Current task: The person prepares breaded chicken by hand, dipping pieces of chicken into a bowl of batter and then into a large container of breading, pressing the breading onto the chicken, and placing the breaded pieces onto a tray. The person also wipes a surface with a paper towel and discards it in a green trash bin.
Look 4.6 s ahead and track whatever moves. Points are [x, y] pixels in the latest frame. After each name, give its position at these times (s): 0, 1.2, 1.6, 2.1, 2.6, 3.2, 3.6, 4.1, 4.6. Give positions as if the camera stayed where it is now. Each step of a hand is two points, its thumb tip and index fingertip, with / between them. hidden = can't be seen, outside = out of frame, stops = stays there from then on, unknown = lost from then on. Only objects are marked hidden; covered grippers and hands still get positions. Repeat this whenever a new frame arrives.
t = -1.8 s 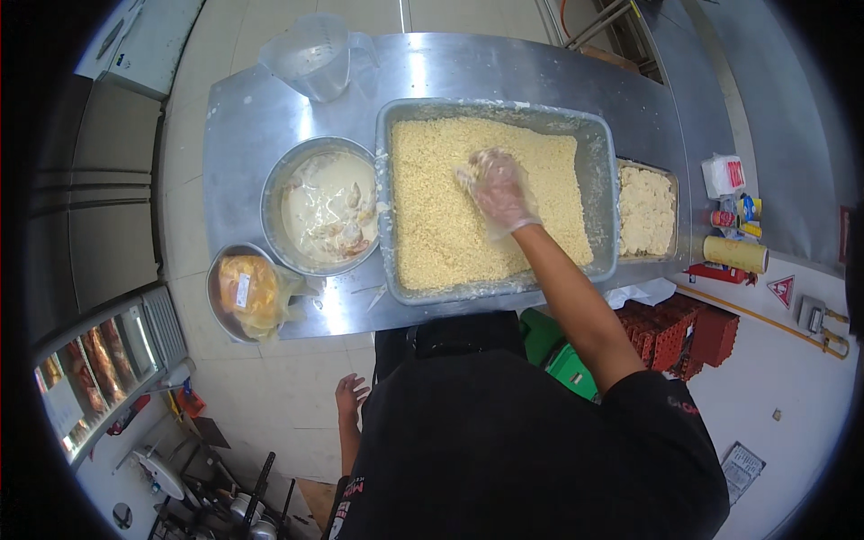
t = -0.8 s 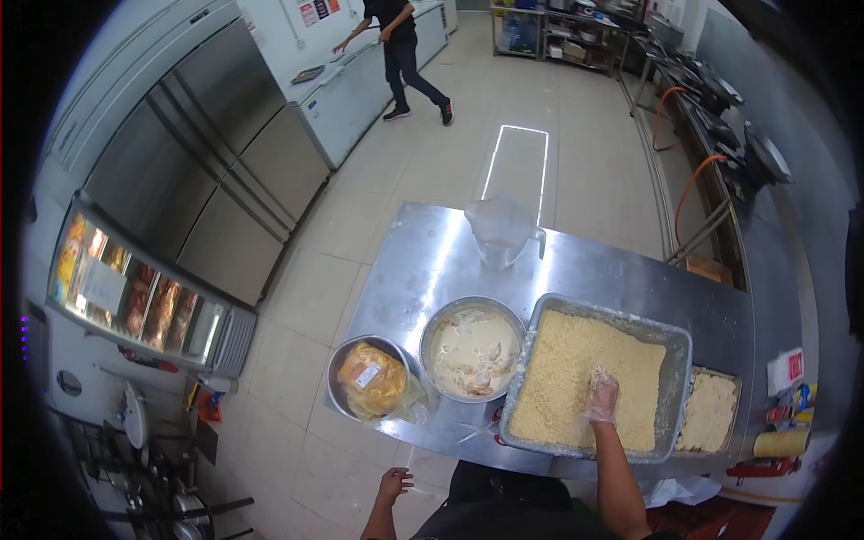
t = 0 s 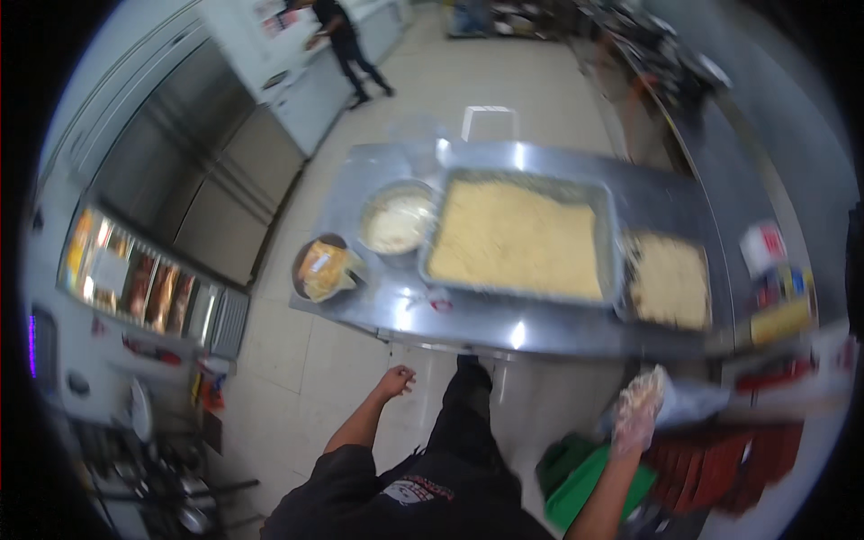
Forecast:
yellow breading crumbs: [516, 240] [516, 240] [516, 240] [516, 240] [516, 240] [496, 239] [508, 255] [507, 261] [513, 261]
left hand: [413, 377]/[413, 379] [537, 409]/[536, 407] [418, 377]/[415, 375] [491, 404]/[492, 403] [488, 387]/[489, 389] [406, 398]/[412, 399] [399, 398]/[405, 399] [406, 389]/[410, 392] [387, 409]/[391, 412]
right hand: [658, 377]/[649, 377] outside [548, 499]/[554, 497] [569, 511]/[574, 516] [646, 480]/[635, 470] [468, 243]/[460, 241] [577, 225]/[580, 220] [530, 249]/[530, 230] [506, 217]/[521, 214]

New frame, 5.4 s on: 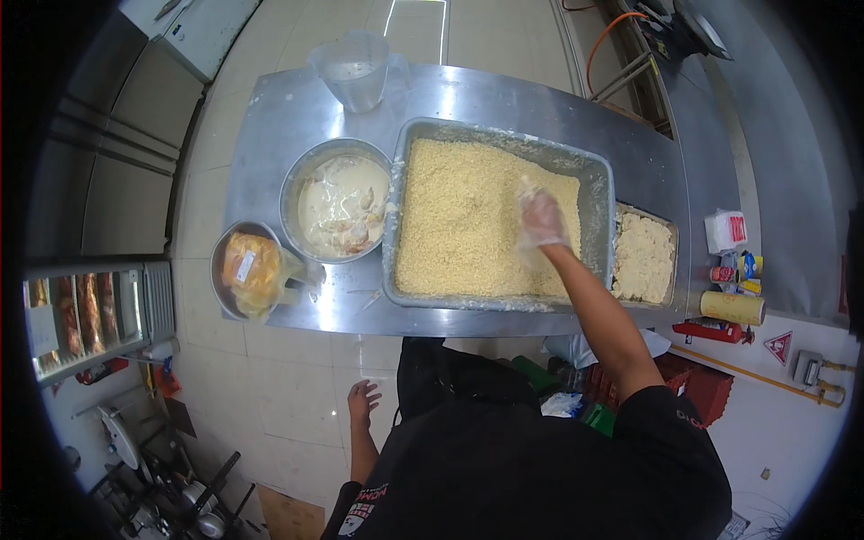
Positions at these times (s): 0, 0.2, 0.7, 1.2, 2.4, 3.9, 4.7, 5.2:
yellow breading crumbs: [486, 220] [488, 220] [489, 222] [486, 223] [462, 183] [485, 228] stops
left hand: [368, 384]/[371, 382] [373, 386]/[376, 384] [374, 393]/[378, 391] [371, 382]/[374, 381] [412, 322]/[406, 318] [365, 376]/[369, 376] [370, 363]/[374, 364] [374, 359]/[378, 359]
right hand: [524, 198]/[526, 204] [513, 174]/[505, 165] [451, 213]/[456, 196] [546, 205]/[550, 214] [584, 441]/[580, 438] [470, 216]/[485, 214] [568, 226]/[560, 225] [518, 219]/[531, 224]

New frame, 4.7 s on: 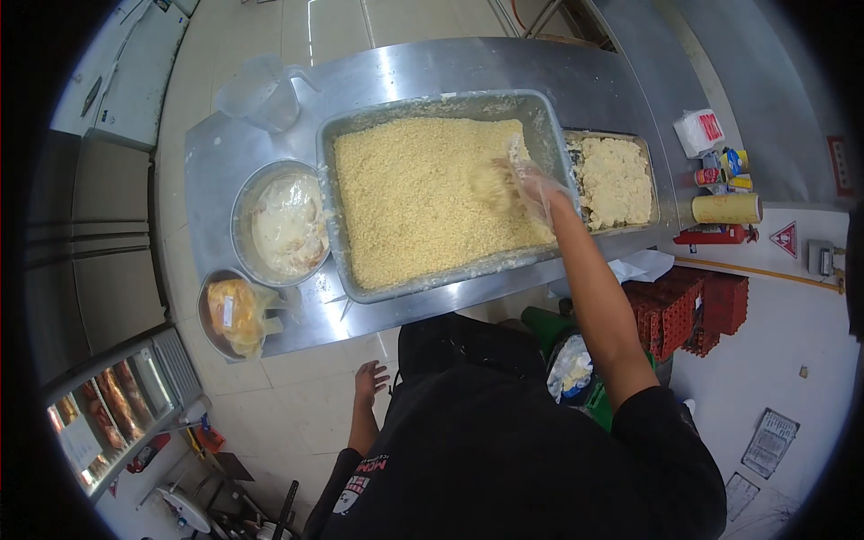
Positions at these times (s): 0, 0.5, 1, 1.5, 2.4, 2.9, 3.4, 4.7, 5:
yellow breading crumbs: [435, 200] [441, 197] [441, 198] [438, 199] [471, 197] [462, 193] [462, 193] [441, 194] [435, 194]
left hand: [375, 362]/[380, 361] [377, 358]/[382, 356] [373, 365]/[377, 362] [370, 374]/[374, 373] [378, 345]/[377, 337] [439, 320]/[435, 318] [409, 351]/[412, 349] [372, 368]/[377, 365] [379, 370]/[384, 369]
right hand: [520, 172]/[513, 172] [468, 181]/[484, 181] [496, 167]/[498, 168] [431, 186]/[434, 176] [582, 202]/[571, 221] [614, 373]/[602, 366] [659, 311]/[662, 296] [461, 175]/[468, 170] [402, 222]/[417, 221]

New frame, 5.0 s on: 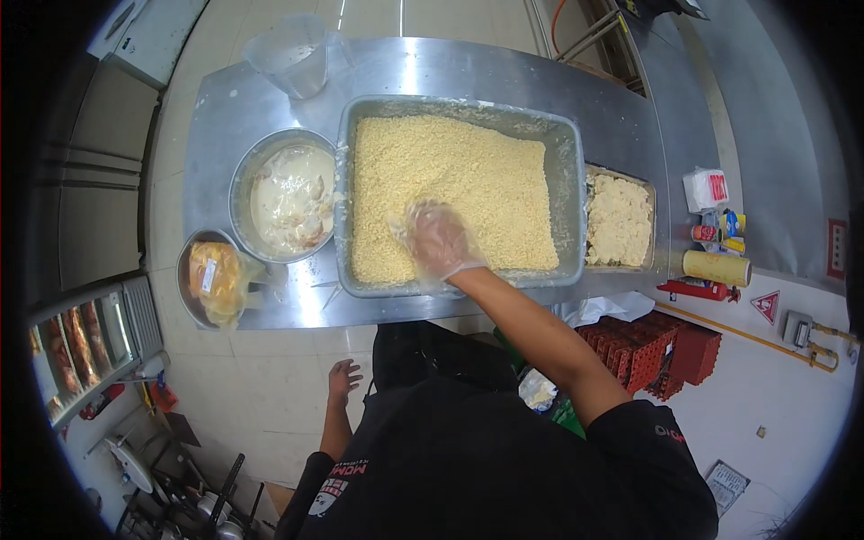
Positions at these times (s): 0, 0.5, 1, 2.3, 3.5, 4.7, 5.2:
yellow breading crumbs: [451, 200] [445, 199] [451, 199] [461, 201] [479, 215] [455, 198] [452, 199]
left hand: [350, 362]/[354, 361] [342, 366]/[346, 363] [346, 363]/[357, 364] [343, 351]/[350, 350] [399, 361]/[402, 359] [361, 376]/[366, 375] [355, 373]/[361, 372]
right hand: [410, 220]/[423, 222] [494, 154]/[497, 158] [413, 207]/[419, 205] [534, 193]/[527, 199] [604, 281]/[607, 258] [409, 233]/[407, 232] [464, 154]/[472, 136]

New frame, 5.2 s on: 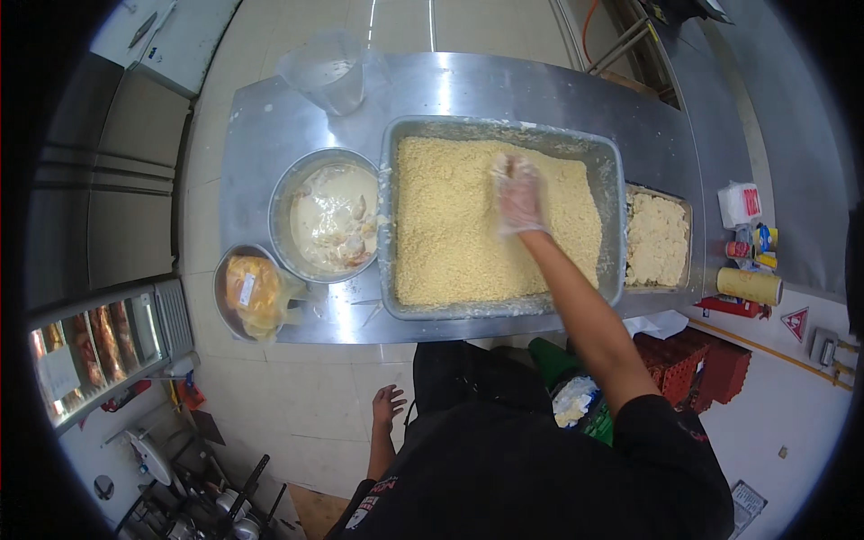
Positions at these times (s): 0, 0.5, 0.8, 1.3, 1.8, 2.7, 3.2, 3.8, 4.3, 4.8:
yellow breading crumbs: [491, 221] [490, 225] [487, 225] [491, 224] [495, 225] [489, 224] [492, 228] [521, 239] [521, 239] [488, 222]
left hand: [391, 388]/[397, 387] [387, 398]/[393, 398] [383, 386]/[388, 385] [387, 391]/[393, 390] [386, 392]/[392, 390] [377, 390]/[383, 389] [377, 381]/[382, 380] [391, 356]/[391, 354] [417, 373]/[417, 373] [397, 390]/[401, 387]
right hand: [502, 175]/[509, 156] [510, 182]/[510, 189] [569, 163]/[566, 169] [579, 193]/[584, 204] [556, 227]/[560, 213] [459, 236]/[472, 240] [522, 208]/[523, 217] [595, 412]/[591, 413] [650, 403]/[639, 393] [541, 238]/[544, 235]

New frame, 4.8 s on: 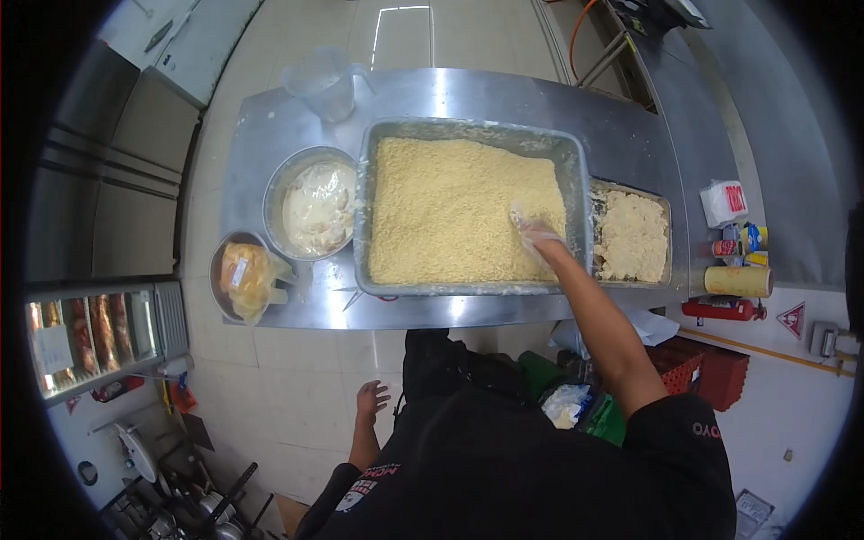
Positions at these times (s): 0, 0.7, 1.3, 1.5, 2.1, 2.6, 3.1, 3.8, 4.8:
left hand: [377, 382]/[381, 382] [376, 358]/[381, 358] [376, 366]/[382, 365] [370, 374]/[375, 373] [375, 388]/[381, 387] [366, 365]/[371, 364] [406, 374]/[407, 371] [383, 382]/[386, 382] [351, 367]/[357, 368]
right hand: [518, 234]/[523, 233] [540, 227]/[543, 224] [524, 211]/[520, 198] [453, 154]/[448, 147] [413, 235]/[419, 235] [608, 243]/[602, 248] [585, 443]/[578, 441] [538, 271]/[541, 252] [502, 223]/[509, 216]

